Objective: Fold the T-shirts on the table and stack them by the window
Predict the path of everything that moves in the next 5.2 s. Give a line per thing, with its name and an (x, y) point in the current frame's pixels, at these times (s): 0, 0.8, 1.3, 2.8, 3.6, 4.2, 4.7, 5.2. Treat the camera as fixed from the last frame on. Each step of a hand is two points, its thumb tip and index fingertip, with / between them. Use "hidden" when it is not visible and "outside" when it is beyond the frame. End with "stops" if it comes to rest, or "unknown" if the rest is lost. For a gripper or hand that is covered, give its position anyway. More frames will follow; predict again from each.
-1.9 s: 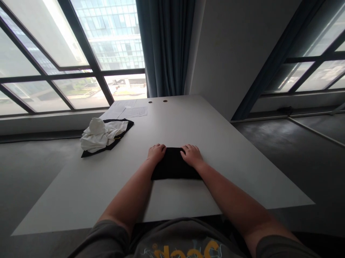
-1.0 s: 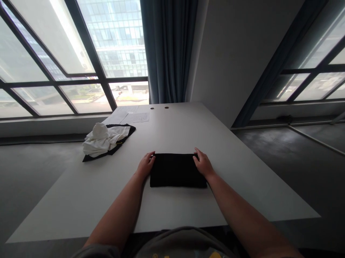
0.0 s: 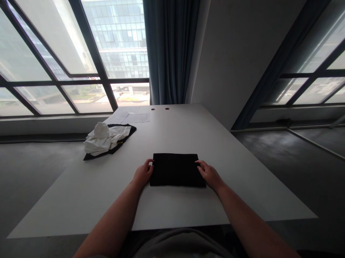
folded black T-shirt: (177, 170) (177, 169) (177, 169) (188, 139) (201, 129) (210, 122) stops
right hand: (198, 167)/(195, 163) (198, 167)/(194, 163) (195, 165)/(193, 161) (199, 133)/(198, 129) unknown

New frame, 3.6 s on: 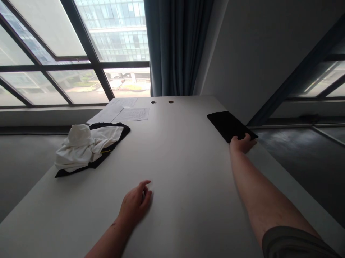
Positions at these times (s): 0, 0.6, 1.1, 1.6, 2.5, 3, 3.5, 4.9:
folded black T-shirt: (214, 135) (229, 125) (229, 127) (228, 125) (226, 117) stops
left hand: (149, 191)/(150, 184) (150, 195)/(152, 187) (151, 195)/(153, 189) (152, 195)/(154, 190) (152, 191)/(154, 191) (151, 192)/(153, 192) (144, 188)/(148, 181) (65, 141)/(73, 136)

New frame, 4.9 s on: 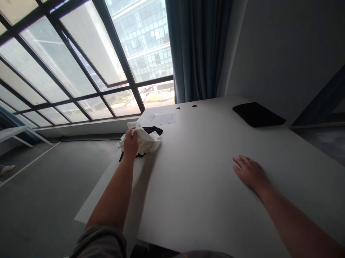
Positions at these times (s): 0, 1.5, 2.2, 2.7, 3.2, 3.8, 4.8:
white T-shirt: (142, 140) (187, 174) (184, 170) (197, 167) (202, 168) (211, 169) (208, 171)
left hand: (136, 133)/(138, 131) (166, 159)/(168, 160) (154, 157)/(156, 158) (158, 157)/(158, 157) (174, 164)/(172, 156) (182, 175)/(179, 159) (158, 160)/(158, 161)
right hand: (235, 165)/(234, 159) (215, 176)/(209, 163) (219, 163)/(217, 162) (247, 159)/(248, 157) (240, 164)/(243, 157) (257, 163)/(259, 158) (245, 172)/(241, 165)

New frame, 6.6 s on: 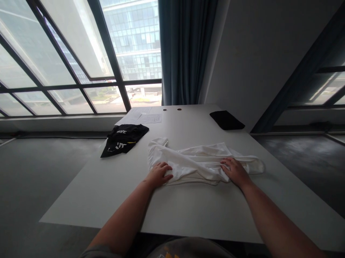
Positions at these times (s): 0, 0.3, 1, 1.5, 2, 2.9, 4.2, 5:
white T-shirt: (196, 163) (197, 164) (185, 187) (195, 180) (200, 170) (195, 178) (201, 183) (200, 185)
left hand: (170, 174)/(171, 168) (169, 174)/(170, 170) (156, 161)/(157, 157) (172, 186)/(173, 182) (154, 171)/(156, 163) (142, 157)/(141, 158) (134, 159)/(133, 160) (147, 163)/(145, 158)
right hand: (222, 165)/(221, 164) (223, 164)/(224, 166) (186, 186)/(185, 183) (209, 160)/(206, 155) (229, 160)/(227, 155) unknown

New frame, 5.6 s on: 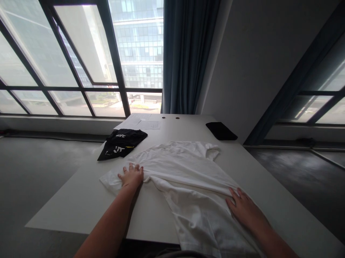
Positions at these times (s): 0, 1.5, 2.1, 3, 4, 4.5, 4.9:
white T-shirt: (192, 188) (190, 188) (185, 182) (184, 174) (186, 174) (189, 176) (194, 178)
left hand: (142, 167)/(139, 165) (148, 168)/(145, 163) (164, 153)/(160, 149) (171, 142)/(167, 138) (161, 153)/(159, 148) (155, 161)/(152, 154) (156, 156)/(153, 149)
right hand: (228, 200)/(230, 190) (210, 165)/(210, 159) (195, 154)/(197, 150) (192, 143)/(195, 140) (196, 143)/(200, 140) (201, 148)/(201, 146) (209, 151)/(210, 147)

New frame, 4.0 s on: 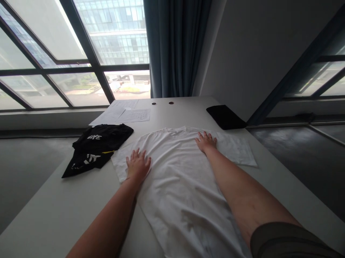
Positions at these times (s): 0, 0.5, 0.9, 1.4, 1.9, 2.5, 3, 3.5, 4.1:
white T-shirt: (184, 181) (189, 185) (195, 187) (191, 184) (197, 190) (199, 197) (195, 202) (194, 208) (189, 205)
left hand: (150, 158)/(147, 151) (142, 171)/(139, 161) (144, 162)/(140, 153) (146, 151)/(144, 144) (140, 169)/(138, 165) (148, 202)/(147, 186) (140, 209)/(137, 208) (125, 241)/(128, 225) (117, 250)/(122, 235)
right hand: (196, 138)/(200, 133) (202, 145)/(202, 141) (212, 148)/(213, 142) (211, 143)/(212, 138) (223, 158)/(219, 154) (243, 222)/(237, 204) (244, 221)/(238, 203) (244, 222)/(238, 204) (248, 228)/(240, 208)

